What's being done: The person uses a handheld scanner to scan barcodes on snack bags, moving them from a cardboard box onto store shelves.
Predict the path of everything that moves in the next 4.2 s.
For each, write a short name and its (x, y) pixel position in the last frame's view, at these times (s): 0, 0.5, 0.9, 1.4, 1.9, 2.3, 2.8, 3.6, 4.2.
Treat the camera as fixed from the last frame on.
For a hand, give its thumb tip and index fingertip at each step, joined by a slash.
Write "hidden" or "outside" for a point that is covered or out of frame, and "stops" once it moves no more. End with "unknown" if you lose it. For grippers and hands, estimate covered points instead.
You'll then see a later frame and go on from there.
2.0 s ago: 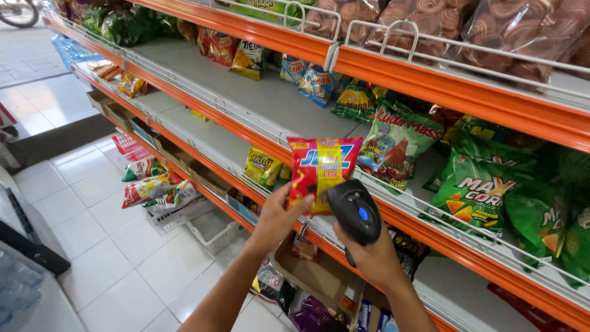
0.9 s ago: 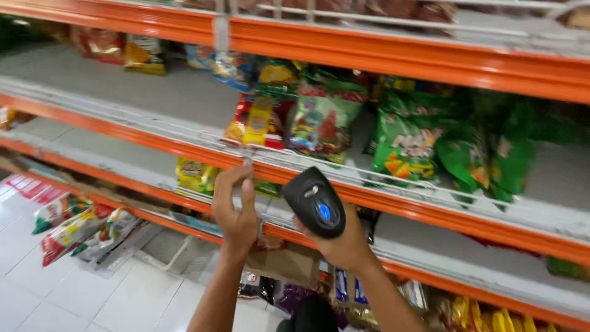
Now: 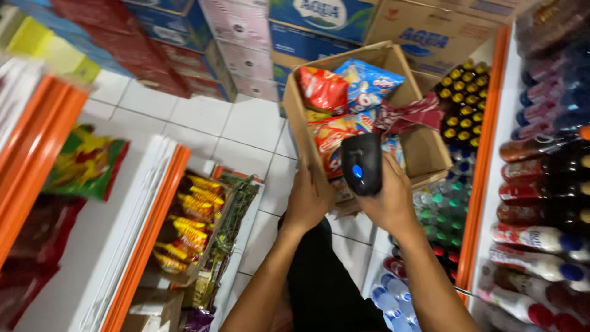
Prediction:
black handheld barcode scanner: (361, 164) (340, 173) (334, 203) (299, 273) outside outside outside outside outside
open cardboard box of snacks: (364, 124) (364, 126) (352, 162) (312, 230) outside outside outside outside outside
red Oops chips bag: (329, 136) (329, 136) (326, 174) (287, 235) outside outside outside outside outside
red Oops chips bag: (323, 89) (323, 89) (316, 133) (262, 190) (162, 322) outside outside outside outside
blue Oops chips bag: (392, 152) (392, 152) (367, 193) (345, 258) outside outside outside outside outside
left hand: (333, 186)/(306, 156) (320, 179)/(314, 162) (311, 212)/(310, 198) (269, 291)/(264, 261) outside outside outside outside outside
right hand: (351, 183)/(362, 160) (371, 148)/(385, 128) (394, 166)/(399, 152) (375, 218)/(376, 198) (297, 275)/(286, 252) outside outside outside outside

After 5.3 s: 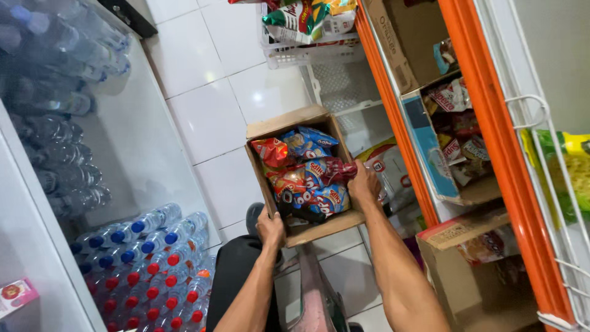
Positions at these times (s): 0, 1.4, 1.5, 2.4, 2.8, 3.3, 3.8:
black handheld barcode scanner: (297, 209) (336, 203) (343, 204) (384, 278) outside outside outside
red Oops chips bag: (289, 182) (296, 188) (293, 187) (342, 291) outside outside outside
blue Oops chips bag: (327, 200) (322, 218) stops
left hand: (277, 213)/(271, 202) (306, 202)/(299, 182) (308, 212)/(302, 178) (336, 287)/(339, 267) outside outside outside
right hand: (354, 179)/(356, 164) (325, 216)/(335, 206) (333, 220)/(339, 215) (362, 296)/(374, 282) outside outside outside

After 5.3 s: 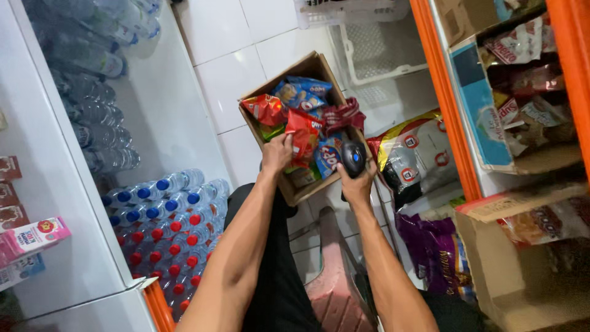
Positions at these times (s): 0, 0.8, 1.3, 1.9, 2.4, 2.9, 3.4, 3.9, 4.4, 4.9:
black handheld barcode scanner: (353, 159) (351, 120) (392, 145) (449, 184) (508, 212) (457, 73) (469, 98) outside hidden hidden
red Oops chips bag: (302, 136) (290, 110) (318, 121) (344, 192) (446, 142) outside outside hidden hidden hidden
left hand: (291, 136)/(290, 138) (273, 114)/(275, 115) (301, 130)/(305, 138) (347, 239)/(319, 160) (394, 217)/(410, 103) (448, 28)/outside (480, 36)/outside outside unknown
right hand: (338, 167)/(351, 159) (336, 126)/(351, 121) (368, 151)/(376, 139) (403, 197)/(419, 179) (469, 234)/(451, 220) (423, 99)/(415, 116) (423, 142)/(439, 125) outside unknown

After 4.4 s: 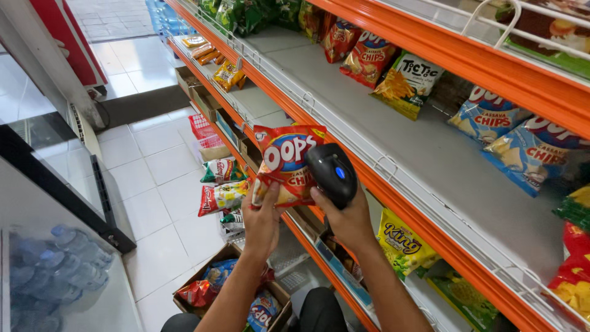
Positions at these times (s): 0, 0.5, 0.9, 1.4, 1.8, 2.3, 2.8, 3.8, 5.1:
black handheld barcode scanner: (332, 173) (320, 84) (348, 66) (343, 72) (343, 73) (340, 70) (239, 165) (276, 302) (301, 290)
red Oops chips bag: (288, 164) (301, 87) (323, 75) (344, 71) (347, 59) (359, 51) (360, 76) stops
red Oops chips bag: (196, 293) (196, 293) (196, 293) (196, 293) (196, 293) (196, 293) (196, 293) (204, 293) (266, 312)
left hand: (274, 185)/(276, 174) (272, 102)/(271, 102) (305, 118)/(296, 92) (307, 114)/(306, 96) (303, 111)/(303, 95) (305, 107)/(305, 89) (252, 196)/(249, 184) (216, 285)/(222, 304) (266, 317)/(263, 309)
right hand: (318, 192)/(327, 174) (308, 105)/(312, 103) (333, 75)/(334, 77) (334, 82)/(338, 77) (333, 84)/(340, 78) (333, 82)/(345, 73) (258, 187)/(256, 165) (270, 311)/(272, 310) (281, 319)/(283, 296)

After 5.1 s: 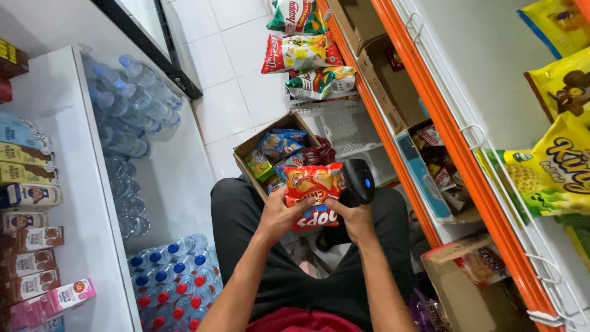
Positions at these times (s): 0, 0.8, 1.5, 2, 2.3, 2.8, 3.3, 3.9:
black handheld barcode scanner: (357, 183) (378, 181) (373, 191) (346, 196) (352, 195) (391, 172) (376, 158) (415, 97)
red Oops chips bag: (313, 194) (321, 178) (317, 154) (326, 136) (328, 137) (341, 178) (338, 141) (370, 49)
left hand: (312, 200)/(311, 190) (286, 184)/(261, 154) (321, 194)/(316, 157) (324, 178)/(324, 138) (321, 181)/(325, 144) (325, 216)/(319, 198) (350, 171)/(334, 132) (333, 90)/(341, 65)
right hand: (327, 204)/(335, 183) (347, 199)/(356, 185) (358, 199)/(358, 193) (328, 210)/(331, 209) (329, 210)/(334, 207) (358, 193)/(373, 163) (354, 168)/(383, 151) (383, 131)/(390, 91)

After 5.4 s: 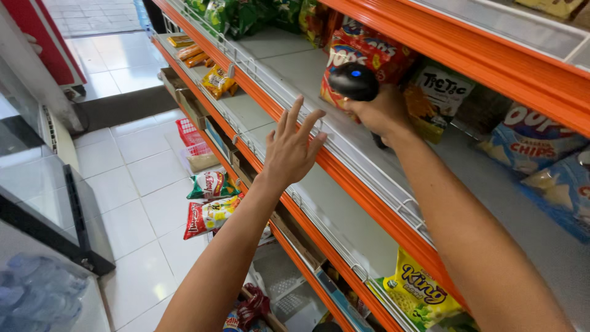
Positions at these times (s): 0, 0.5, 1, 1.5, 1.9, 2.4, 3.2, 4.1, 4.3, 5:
black handheld barcode scanner: (353, 82) (346, 90) (345, 96) (330, 99) (322, 96) (237, 255) (277, 324) (278, 308) (288, 308) outside
red Oops chips bag: (348, 69) (347, 63) (348, 60) (322, 67) (298, 75) hidden hidden hidden hidden hidden
left hand: (325, 138)/(322, 113) (323, 134)/(320, 112) (323, 136)/(320, 112) (320, 136)/(316, 112) (308, 142)/(303, 112) (229, 266)/(232, 263) outside (233, 331)/outside outside outside
right hand: (347, 106)/(353, 98) (341, 108)/(345, 88) (343, 113)/(347, 91) (334, 113)/(341, 95) (337, 110)/(340, 84) (249, 274)/(249, 254) outside (268, 331)/(270, 318) outside/(278, 321) outside

